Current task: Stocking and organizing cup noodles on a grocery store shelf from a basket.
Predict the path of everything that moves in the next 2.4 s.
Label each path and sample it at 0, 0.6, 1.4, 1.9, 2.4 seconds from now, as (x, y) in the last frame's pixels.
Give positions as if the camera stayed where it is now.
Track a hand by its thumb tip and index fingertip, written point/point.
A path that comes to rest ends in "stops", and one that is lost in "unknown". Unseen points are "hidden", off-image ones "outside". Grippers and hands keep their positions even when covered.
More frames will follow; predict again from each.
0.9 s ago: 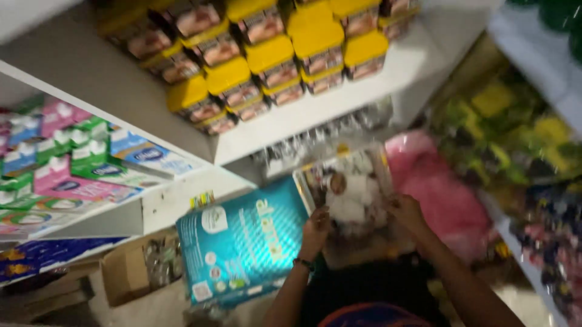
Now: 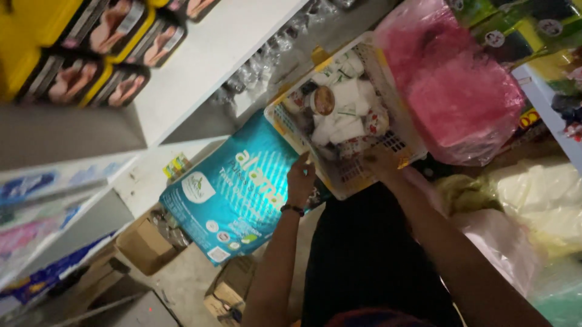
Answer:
noodle cup with brown lid: (321, 100) (321, 100) (337, 102) (350, 153) (341, 181)
left hand: (312, 166)/(307, 153) (326, 117)/(323, 110) (341, 99)/(333, 91) (353, 162)/(349, 141) (333, 193)/(321, 168)
right hand: (358, 161)/(362, 158) (353, 142)/(349, 146) (346, 113)/(344, 111) (362, 149)/(354, 150) (365, 170)/(353, 167)

